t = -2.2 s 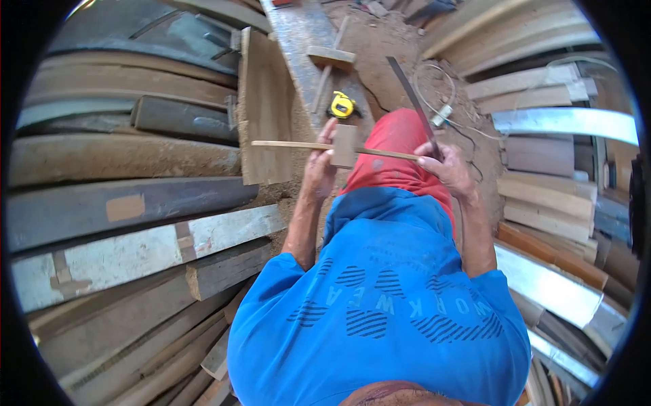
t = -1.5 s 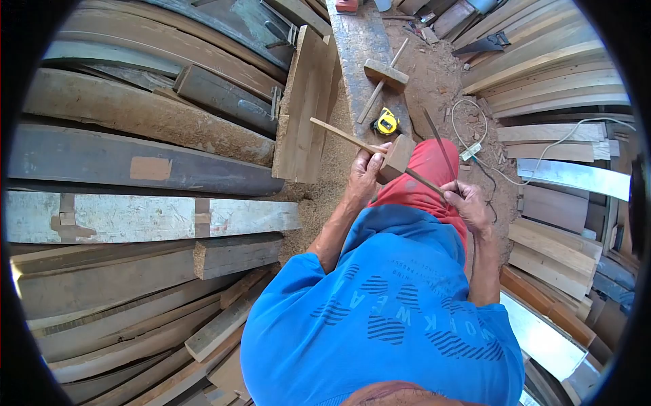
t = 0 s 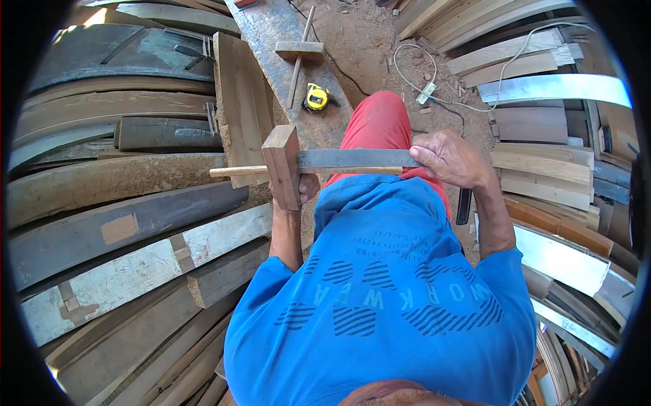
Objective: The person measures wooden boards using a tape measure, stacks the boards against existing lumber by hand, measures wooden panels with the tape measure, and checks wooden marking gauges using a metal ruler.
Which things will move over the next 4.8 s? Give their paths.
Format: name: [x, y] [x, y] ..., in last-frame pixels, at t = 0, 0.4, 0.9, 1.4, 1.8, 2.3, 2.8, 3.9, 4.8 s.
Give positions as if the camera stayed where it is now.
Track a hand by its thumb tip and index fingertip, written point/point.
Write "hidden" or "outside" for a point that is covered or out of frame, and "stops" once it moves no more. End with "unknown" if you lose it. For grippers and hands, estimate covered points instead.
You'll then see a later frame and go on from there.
wooden marking gauge: [283, 167] [290, 164] [294, 155] [307, 146] [308, 140] [317, 142] [317, 137] [303, 138] [297, 166]
metal try square with black handle: [381, 158] [379, 155] [378, 118] [386, 90] [390, 89] [398, 92] [394, 91] [377, 84] [381, 158]
left hand: [269, 171]/[307, 156] [278, 167]/[309, 157] [287, 158]/[307, 157] [293, 150]/[301, 125] [293, 152]/[301, 133] [304, 144]/[308, 130] [302, 143]/[307, 128] [267, 139]/[282, 120] [293, 150]/[310, 140]
right hand: [413, 150]/[429, 162] [407, 147]/[422, 158] [400, 143]/[407, 146] [399, 134]/[403, 140] [401, 137]/[401, 142] [405, 137]/[405, 142] [403, 138]/[405, 144] [421, 114]/[425, 132] [406, 150]/[417, 155]

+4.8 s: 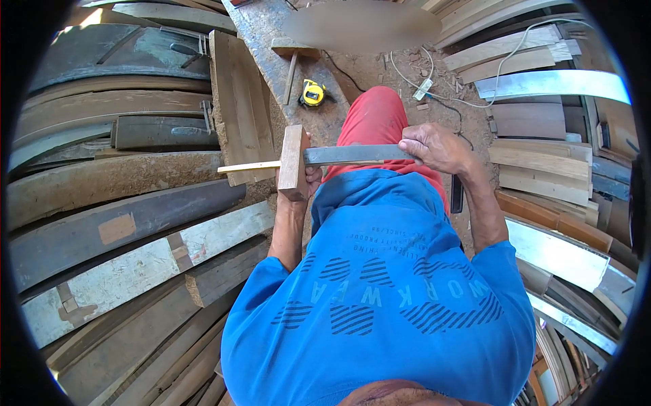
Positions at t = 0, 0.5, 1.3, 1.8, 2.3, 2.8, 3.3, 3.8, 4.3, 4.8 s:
wooden marking gauge: [294, 162] [296, 163] [298, 162] [288, 161] [287, 161] [286, 160] [287, 159] [284, 157] [300, 146] [307, 121]
metal try square with black handle: [378, 152] [376, 152] [372, 150] [360, 147] [358, 146] [359, 146] [354, 126] [346, 123] [362, 114] [360, 94]
left hand: [289, 146]/[306, 135] [292, 148]/[308, 143] [299, 153]/[313, 148] [291, 153]/[307, 147] [290, 151]/[306, 146] [292, 150]/[306, 146] [292, 150]/[306, 145] [292, 147]/[310, 140] [302, 137]/[313, 126] [288, 129]/[289, 127]
right hand: [403, 144]/[414, 150] [397, 143]/[414, 152] [391, 142]/[407, 150] [378, 137]/[395, 145] [378, 138]/[393, 145] [378, 137]/[393, 144] [375, 138]/[388, 142] [371, 150]/[379, 148] [384, 144]/[383, 145] [378, 119]/[383, 118]

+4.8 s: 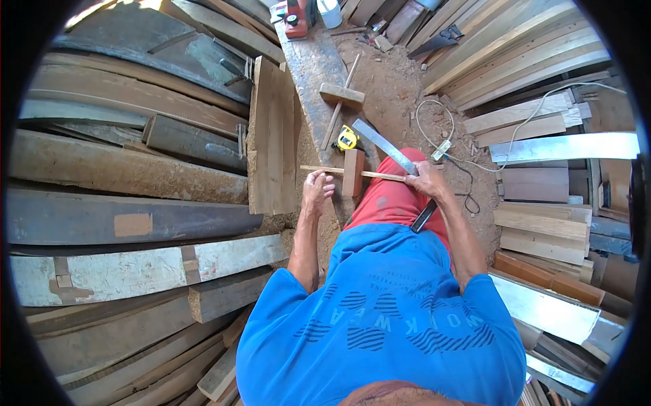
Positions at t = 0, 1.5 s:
wooden marking gauge: [353, 174] [367, 182]
metal try square with black handle: [395, 154] [499, 156]
wooden marking gauge: [342, 96] [389, 190]
left hand: [322, 173]/[321, 171] [362, 215]/[365, 209]
right hand: [407, 180]/[411, 179] [477, 169]/[469, 169]

